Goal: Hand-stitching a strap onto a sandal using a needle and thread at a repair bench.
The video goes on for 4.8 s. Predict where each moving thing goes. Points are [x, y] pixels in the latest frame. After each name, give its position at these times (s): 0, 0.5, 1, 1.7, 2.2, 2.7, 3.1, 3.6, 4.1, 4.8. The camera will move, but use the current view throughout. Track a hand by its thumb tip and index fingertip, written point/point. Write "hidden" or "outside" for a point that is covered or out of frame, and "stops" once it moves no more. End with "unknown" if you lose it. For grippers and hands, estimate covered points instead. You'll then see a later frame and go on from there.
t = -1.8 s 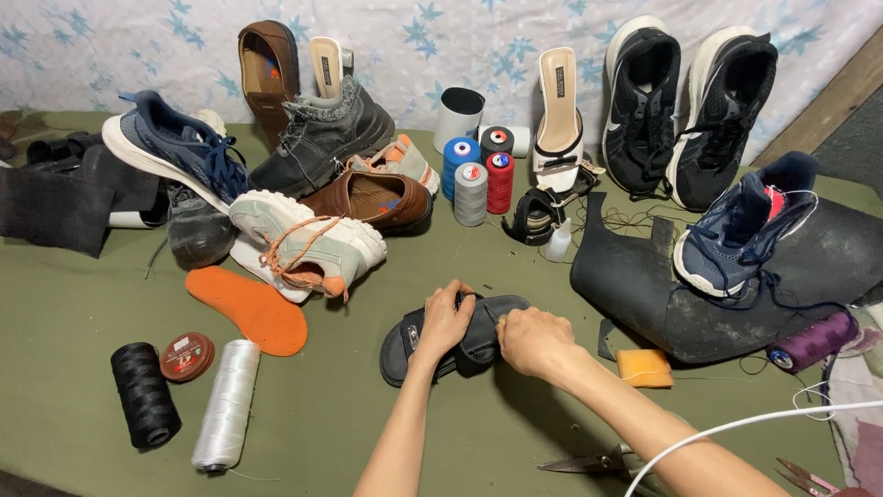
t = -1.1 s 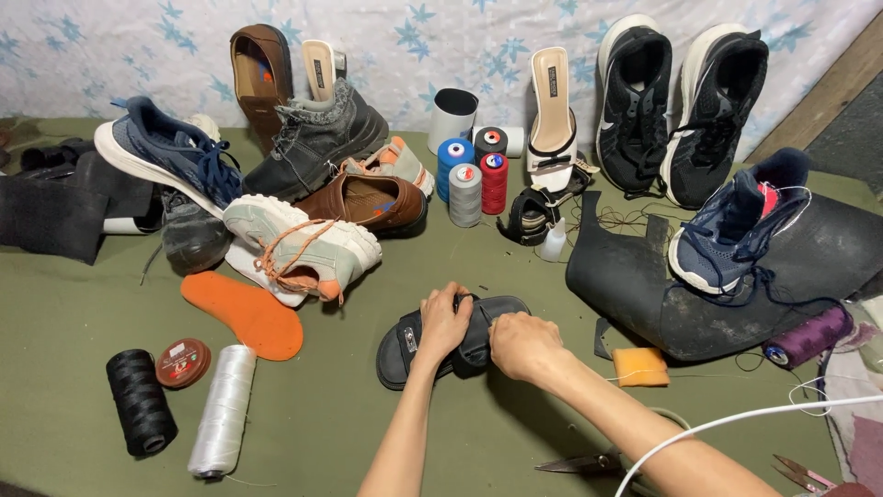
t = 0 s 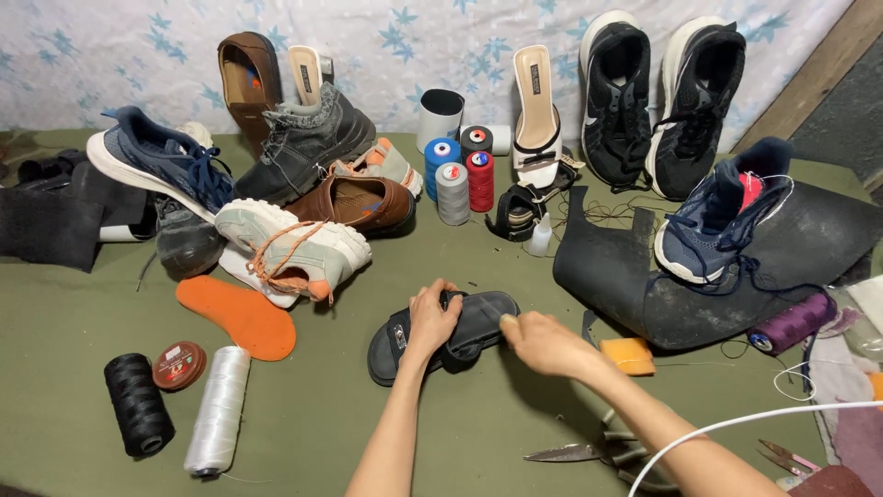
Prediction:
wooden-handled stitching awl: [506, 320] [584, 275] [584, 282] [602, 275] [603, 316] [595, 327] [599, 313] [629, 321] [567, 220] [568, 219]
length of black thread: hidden hidden hidden hidden hidden hidden hidden [539, 238] [528, 237] [489, 206]
small white glue bottle: [541, 236] [541, 236] [541, 236] [541, 236] [541, 236] [541, 236] [541, 236] [541, 236] [544, 239] [554, 223]
left hand: [458, 301]/[456, 294] outside unknown
right hand: [509, 321]/[519, 339] [579, 284]/[592, 282] [579, 291]/[590, 290] [594, 287]/[602, 284] [590, 325]/[579, 322] [581, 339]/[572, 332] [588, 325]/[578, 322] [613, 332]/[602, 331] [549, 238]/[568, 214] [546, 235]/[557, 225]

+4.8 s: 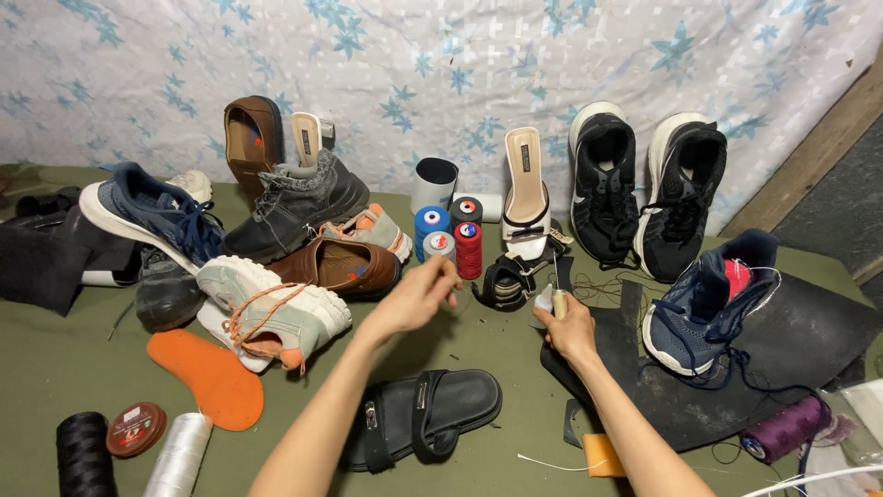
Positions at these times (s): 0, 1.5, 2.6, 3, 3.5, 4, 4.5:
wooden-handled stitching awl: [559, 298] [565, 295] [593, 309] [675, 277] [776, 417] [753, 404] [750, 377]
right hand: [536, 313]/[548, 303] [550, 308]/[556, 287] [560, 321]/[558, 333] [642, 296]/[631, 267] [752, 428]/[761, 430] [750, 418]/[739, 399] [735, 392]/[751, 396]

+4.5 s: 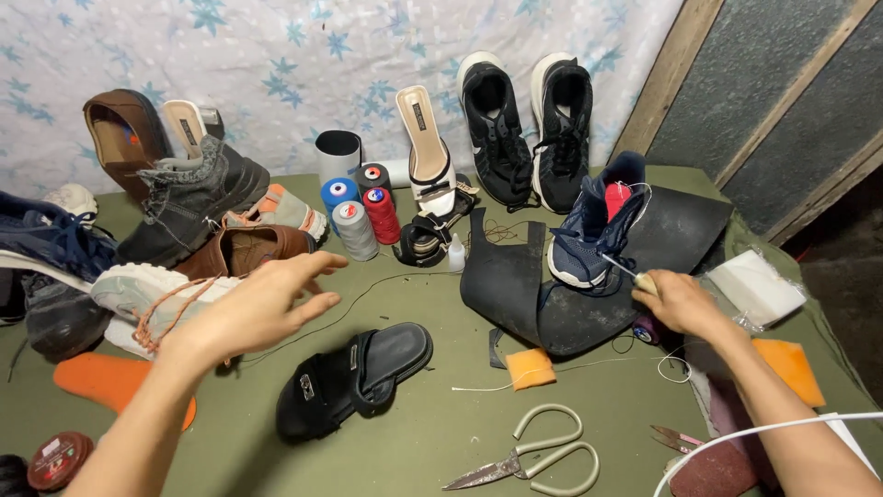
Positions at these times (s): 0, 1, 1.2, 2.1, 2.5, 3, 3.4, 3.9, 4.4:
wooden-handled stitching awl: [642, 280] [640, 288] [651, 277] [657, 283] [548, 313] [567, 292] [534, 284] [405, 239] [399, 334]
length of black thread: hidden hidden hidden hidden [521, 321] [391, 327] [297, 344] [247, 357] [263, 354]
left hand: [341, 299]/[352, 268] [400, 376]/[414, 351] [417, 385]/[428, 362] [417, 397]/[431, 374] [516, 351]/[509, 304] [223, 333]/[232, 322] [19, 396]/[18, 391] [8, 409]/[17, 405] [300, 378]/[288, 358]
right hand: [632, 295]/[645, 296] [655, 293]/[655, 296] [657, 286]/[660, 288] [660, 296]/[656, 288] [521, 321]/[515, 323] [532, 316]/[526, 323] [505, 308]/[500, 311] [388, 253]/[386, 251] [387, 350]/[382, 342]

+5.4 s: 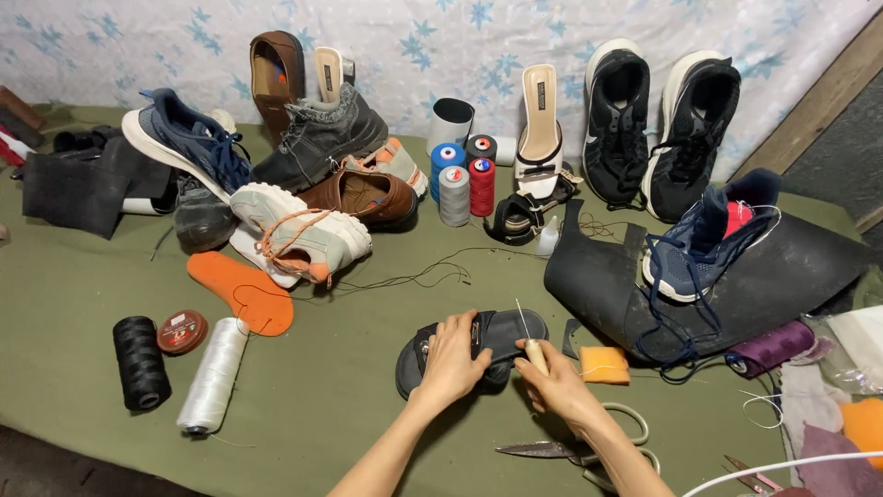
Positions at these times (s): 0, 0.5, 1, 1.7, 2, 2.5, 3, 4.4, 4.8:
wooden-handled stitching awl: [534, 352] [523, 353] [521, 347] [512, 339] [510, 341] stops
left hand: [490, 349]/[474, 313] [472, 320]/[473, 301] [479, 324]/[475, 300] stops
right hand: [518, 359]/[515, 349] [519, 361]/[514, 346] [520, 352]/[520, 342] [512, 344]/[525, 355] [512, 347]/[523, 356] [518, 373]/[523, 337] [518, 367]/[521, 340] [506, 334]/[507, 358] [503, 336]/[514, 354]

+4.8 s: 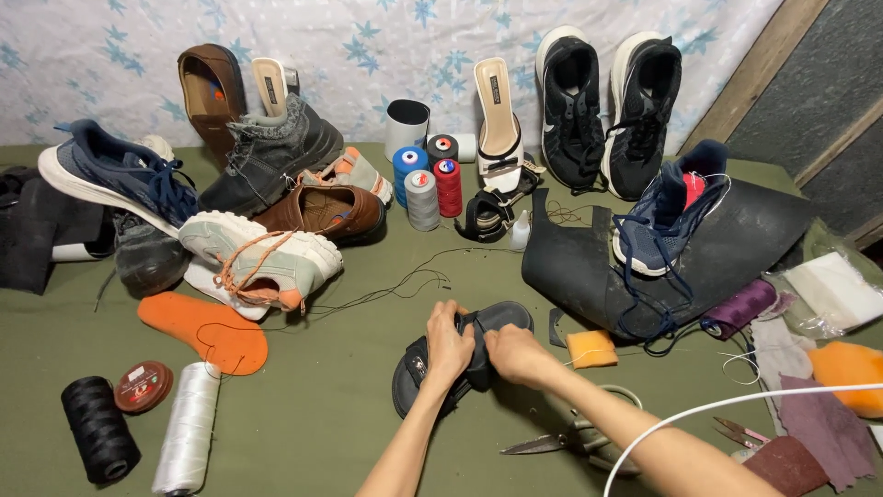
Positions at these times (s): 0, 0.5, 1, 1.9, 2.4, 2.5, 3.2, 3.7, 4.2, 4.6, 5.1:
black two-strap sandal: [462, 358] [463, 358] [459, 357] [460, 353] [462, 358] [462, 357] [463, 363] [474, 379] stops
wooden-handled stitching awl: [488, 337] [493, 340] [490, 337] [489, 329] [488, 333] [489, 330] [500, 367] [523, 377] stops
left hand: [467, 327]/[463, 318] [468, 328]/[463, 318] [464, 326]/[463, 318] [464, 328]/[464, 319] [469, 328]/[463, 319] [469, 328]/[464, 319] [475, 358]/[466, 348] [512, 371]/[500, 356] [519, 369]/[500, 357] [369, 305]/[372, 297] [350, 302]/[360, 301]
right hand: [487, 337]/[500, 352] [494, 348]/[509, 348] [506, 349]/[510, 344] [490, 330]/[504, 348] [489, 325]/[496, 352] [490, 326]/[497, 343] [497, 378]/[506, 366] [518, 382]/[518, 383] [519, 387]/[521, 391] stops

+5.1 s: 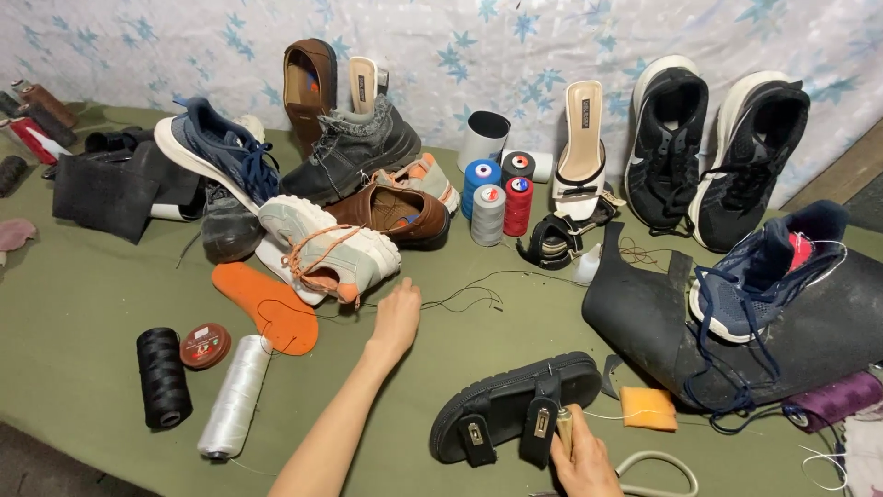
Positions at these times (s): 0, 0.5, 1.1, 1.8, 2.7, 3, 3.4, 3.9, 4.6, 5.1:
black two-strap sandal: [515, 407] [513, 405] [514, 406] [510, 405] [502, 392] stops
wooden-handled stitching awl: [564, 421] [562, 420] [562, 420] [559, 419] [547, 399] stops
length of black thread: [400, 304] [365, 300] [359, 309] [371, 237] [364, 286] [358, 328] [382, 327] [382, 327] [394, 326] [416, 325]
left hand: [400, 305]/[410, 305] [351, 273]/[361, 269] [351, 316]/[338, 309] [371, 215]/[389, 207] [332, 257]/[328, 236] [268, 302]/[265, 280] [399, 319]/[403, 305] [438, 323]/[441, 324] [431, 320]/[438, 324] [481, 308]/[479, 312]

